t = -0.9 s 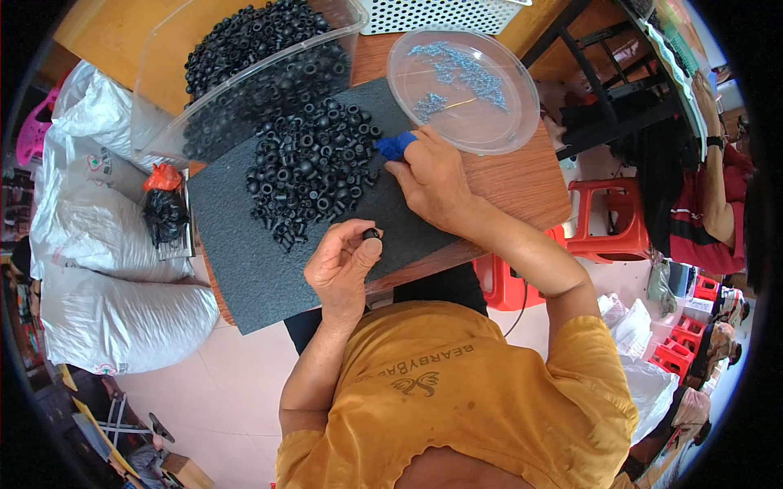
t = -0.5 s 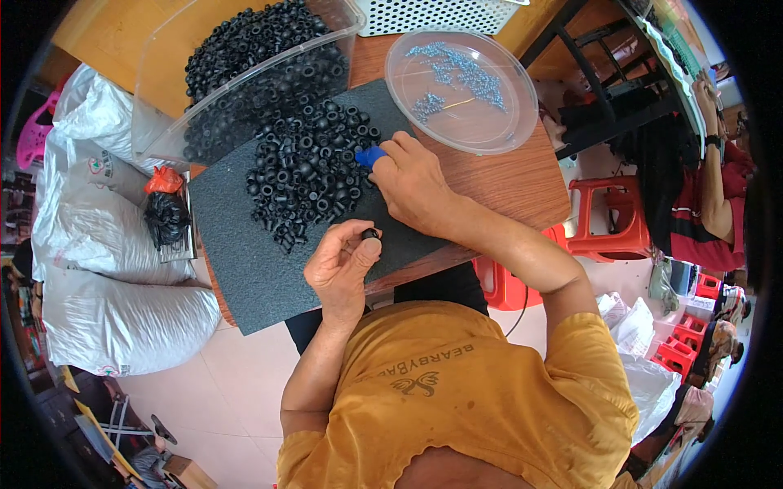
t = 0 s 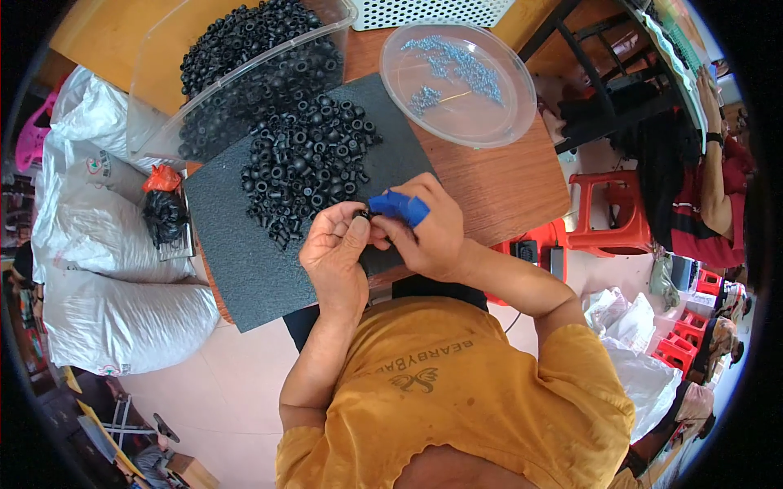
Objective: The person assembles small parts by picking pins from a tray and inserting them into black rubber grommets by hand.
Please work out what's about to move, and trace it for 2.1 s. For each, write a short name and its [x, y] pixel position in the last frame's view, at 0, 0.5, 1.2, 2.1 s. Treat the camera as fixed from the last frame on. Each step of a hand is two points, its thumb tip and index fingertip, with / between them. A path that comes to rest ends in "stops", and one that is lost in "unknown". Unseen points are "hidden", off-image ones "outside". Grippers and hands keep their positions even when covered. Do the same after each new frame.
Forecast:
black rubber grommet: [361, 215] [357, 211] [366, 215] [377, 222]
left hand: [361, 216]/[358, 206] [358, 214]/[351, 201] [368, 216]/[364, 205] [378, 227]/[379, 209]
right hand: [385, 218]/[384, 203] [379, 235]/[380, 214] [394, 224]/[398, 206] [403, 220]/[406, 195]

